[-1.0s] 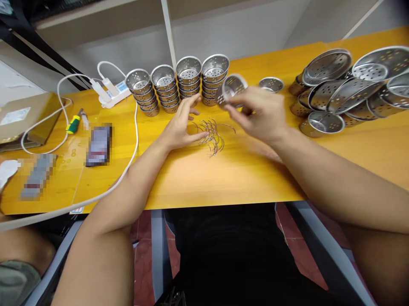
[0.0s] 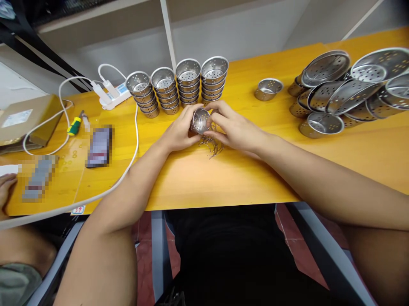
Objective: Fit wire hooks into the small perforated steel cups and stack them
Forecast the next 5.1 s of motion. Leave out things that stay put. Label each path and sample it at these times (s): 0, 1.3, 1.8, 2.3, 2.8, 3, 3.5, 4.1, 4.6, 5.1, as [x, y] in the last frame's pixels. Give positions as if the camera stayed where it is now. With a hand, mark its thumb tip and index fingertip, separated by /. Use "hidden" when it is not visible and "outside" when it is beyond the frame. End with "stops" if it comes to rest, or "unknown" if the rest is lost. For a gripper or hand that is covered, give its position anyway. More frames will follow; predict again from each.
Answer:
small perforated steel cup: [201, 121] [200, 118] [194, 114] [213, 121] [236, 97] stops
small perforated steel cup: [269, 88] [269, 88] [269, 88] [269, 88] [269, 88] [269, 88] [265, 90] [206, 120] stops
curved wire hook: [203, 121] [215, 111] [208, 130] hidden hidden hidden hidden hidden hidden hidden
left hand: [204, 136]/[205, 106] [207, 135]/[201, 106] [200, 128]/[192, 104] [209, 139]/[207, 110] [200, 131]/[202, 112] [200, 131]/[201, 112] [200, 131]/[202, 113] [210, 143]/[209, 106] [206, 137]/[205, 107] [210, 138]/[207, 112]
right hand: [204, 136]/[202, 127] [210, 135]/[210, 127] [210, 148]/[208, 141] [208, 135]/[208, 109] [227, 105]/[239, 88] [229, 99]/[240, 86] [251, 91]/[262, 96] [202, 137]/[199, 134] [204, 134]/[198, 124] [202, 135]/[211, 127]

